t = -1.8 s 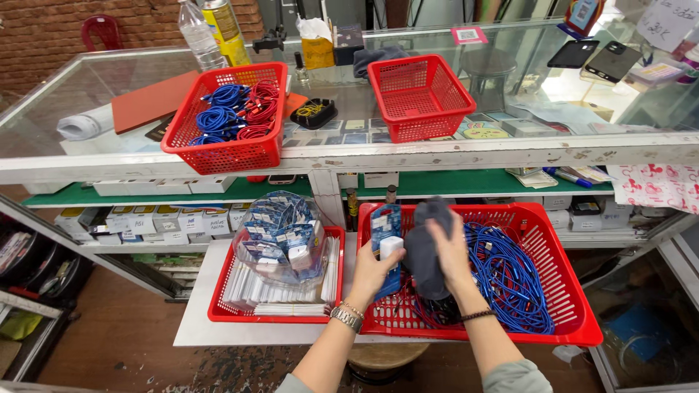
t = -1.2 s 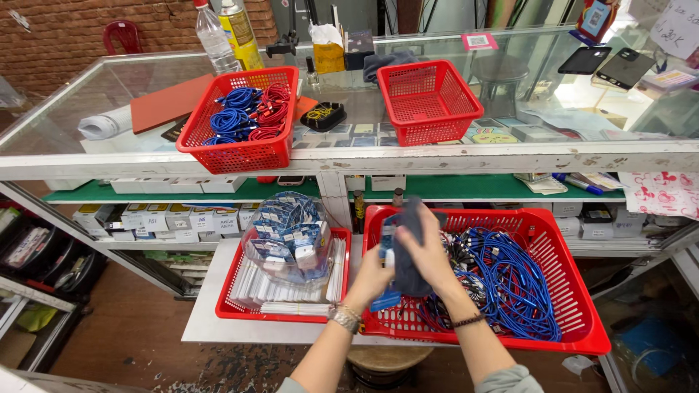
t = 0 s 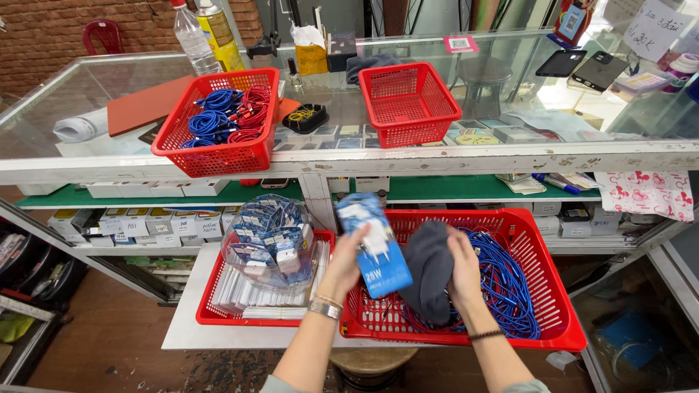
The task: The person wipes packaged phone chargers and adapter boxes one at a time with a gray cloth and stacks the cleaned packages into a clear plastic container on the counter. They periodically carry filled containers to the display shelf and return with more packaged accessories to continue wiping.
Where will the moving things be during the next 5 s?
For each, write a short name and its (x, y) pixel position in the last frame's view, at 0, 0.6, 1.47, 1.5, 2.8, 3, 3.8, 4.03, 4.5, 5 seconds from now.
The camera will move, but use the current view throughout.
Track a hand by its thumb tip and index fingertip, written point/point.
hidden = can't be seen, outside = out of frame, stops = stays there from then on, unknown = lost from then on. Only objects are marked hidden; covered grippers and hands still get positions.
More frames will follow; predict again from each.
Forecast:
gray cloth: (429, 273) (406, 281) (347, 281) stops
blue charger package: (372, 245) (371, 246) (305, 201) (303, 203) (276, 217) hidden hidden hidden hidden hidden
clear container of blue charger packages: (269, 242) (269, 242) (269, 242) (269, 242) (269, 242) (269, 242) (266, 238) (257, 252) (171, 337) outside
left hand: (365, 225)/(376, 223) (366, 233)/(351, 220) (282, 234)/(272, 195) (279, 233)/(269, 193) (274, 221)/(270, 198) (284, 227)/(281, 202) (230, 232)/(253, 221) (222, 254)/(234, 240) (118, 364)/(127, 348) outside
right hand: (446, 239)/(437, 232) (390, 236)/(381, 229) (324, 186)/(325, 173) (319, 187)/(319, 175) (284, 224)/(277, 208) (284, 231)/(287, 203) (309, 224)/(316, 217) (299, 229)/(300, 230) (200, 285)/(198, 289) outside/(112, 372)

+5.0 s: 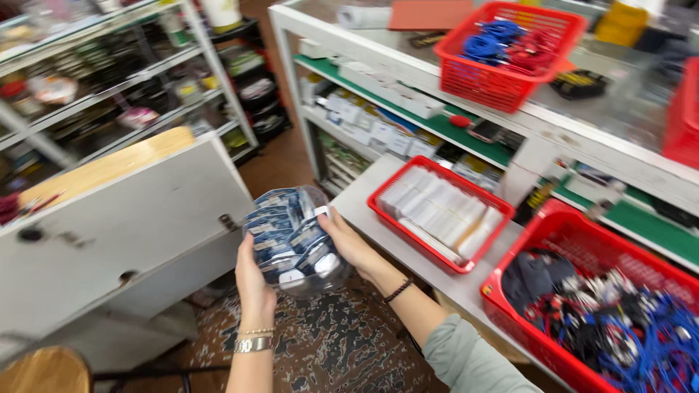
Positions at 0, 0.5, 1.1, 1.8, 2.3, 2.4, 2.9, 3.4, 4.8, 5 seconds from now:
clear container of blue charger packages: (295, 240) (326, 236) (142, 326) outside outside outside outside outside outside outside
left hand: (248, 236)/(261, 228) (282, 226)/(295, 218) (70, 366)/(84, 345) outside outside outside outside outside outside outside
right hand: (322, 217)/(321, 206) (356, 211)/(356, 200) (163, 282)/(158, 285) outside outside outside outside outside outside (5, 376)/outside

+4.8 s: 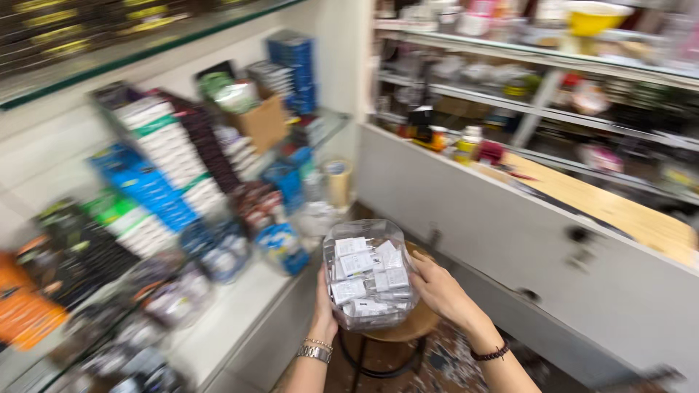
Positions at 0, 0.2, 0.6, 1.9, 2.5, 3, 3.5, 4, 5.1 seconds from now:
clear container for white chargers: (368, 273) (444, 302) outside hidden hidden hidden hidden hidden hidden
pile of bagged white chargers: (368, 277) (442, 305) outside hidden hidden hidden hidden hidden hidden
left hand: (321, 262)/(343, 257) (390, 279)/(408, 276) outside unknown
right hand: (409, 273)/(400, 253) (498, 313)/(487, 292) outside unknown

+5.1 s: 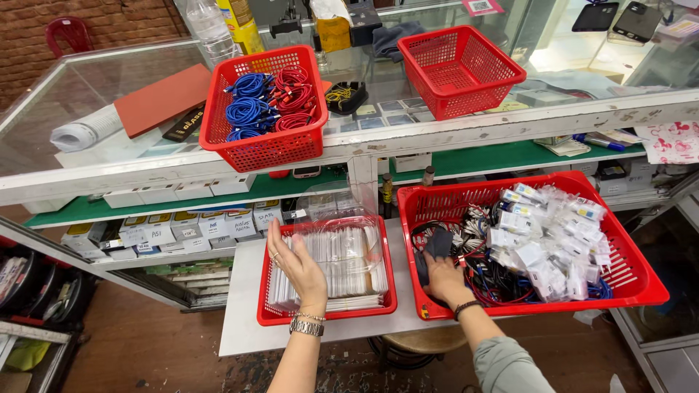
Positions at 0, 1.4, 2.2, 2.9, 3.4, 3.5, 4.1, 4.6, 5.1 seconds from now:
gray cloth: (435, 251) (579, 228) (584, 205) (530, 190) (512, 223) (516, 217) (486, 265) (490, 278) (490, 278)
clear container for white chargers: (333, 235) (484, 216) (495, 216) stops
bagged white charger: hidden hidden (493, 199) (504, 207) (455, 197) (467, 195) (423, 202) (455, 208) (425, 203)
left hand: (296, 235)/(276, 219) (464, 226)/(452, 209) (509, 207)/(502, 198) (485, 192)/(492, 181) (433, 182)/(444, 169) (445, 181)/(458, 170) (427, 196)/(415, 184) (458, 214)/(445, 196) (434, 210)/(419, 199)
right hand: (424, 290)/(427, 251) (592, 201)/(564, 198) (562, 202)/(570, 187) (503, 177)/(506, 168) (474, 217)/(474, 189) (492, 197)/(481, 187) (467, 287)/(468, 270) (464, 183)/(459, 176) (430, 203)/(430, 197)

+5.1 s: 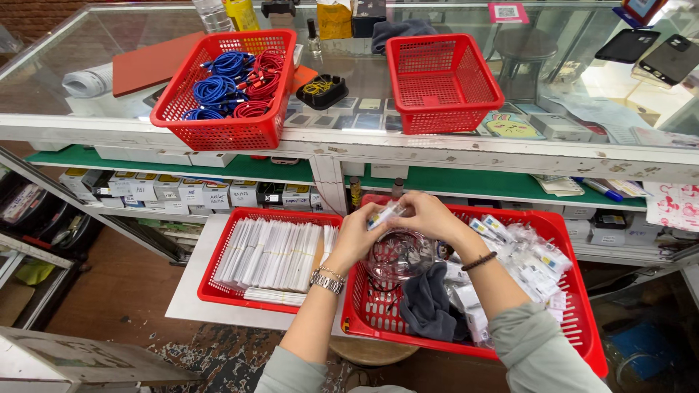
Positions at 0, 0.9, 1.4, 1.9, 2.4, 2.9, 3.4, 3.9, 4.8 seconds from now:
gray cloth: (428, 303) (428, 303) (428, 303) (456, 299) (483, 295) (461, 267) (449, 297) (472, 312) (472, 312)
clear container for white chargers: (396, 251) (392, 237) (405, 243) (396, 253) stops
bagged white charger: (384, 215) (388, 248) (385, 246) stops
bagged white charger: hidden hidden hidden (479, 238) (471, 244) (437, 239) (458, 252) (438, 247) (402, 228)
left hand: (393, 224)/(384, 209) (364, 228)/(364, 202) (388, 211)/(387, 194) (484, 261)/(491, 258) (481, 245)/(492, 242) (451, 241)/(462, 238) (456, 229)/(473, 236) (426, 213)/(446, 231) (408, 222)/(395, 215)
right hand: (392, 216)/(397, 209) (395, 259)/(383, 242) (417, 265)/(425, 247) (408, 317)/(419, 296) (495, 267)/(507, 257) (468, 243)/(482, 225) (463, 263)/(462, 240) (468, 251)/(466, 225) (418, 201)/(423, 179)

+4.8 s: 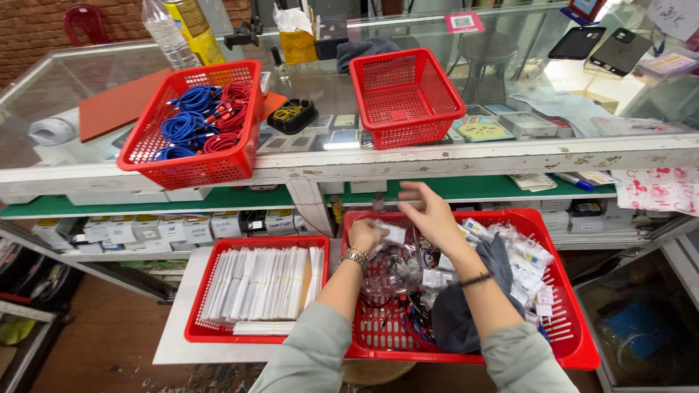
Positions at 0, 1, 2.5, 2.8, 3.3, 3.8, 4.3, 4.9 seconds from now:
gray cloth: (464, 300) (468, 305) (473, 287) (468, 300) (471, 292) (471, 292) (471, 292) (512, 287)
bagged white charger: hidden hidden (451, 266) (445, 251) (430, 251) (388, 228) (365, 236) (374, 269)
left hand: (394, 228)/(382, 222) (444, 223)/(432, 225) (435, 245)/(457, 247) (433, 247)/(444, 243) (421, 226)/(429, 222) (388, 235)/(386, 226) (377, 240)/(376, 237) (455, 257)/(446, 259)
right hand: (400, 205)/(403, 184) (461, 311)/(465, 278) (472, 256)/(471, 247) (457, 274)/(462, 253) (466, 254)/(477, 225) (412, 217)/(413, 201) (445, 240)/(441, 233) (523, 277)/(527, 262)

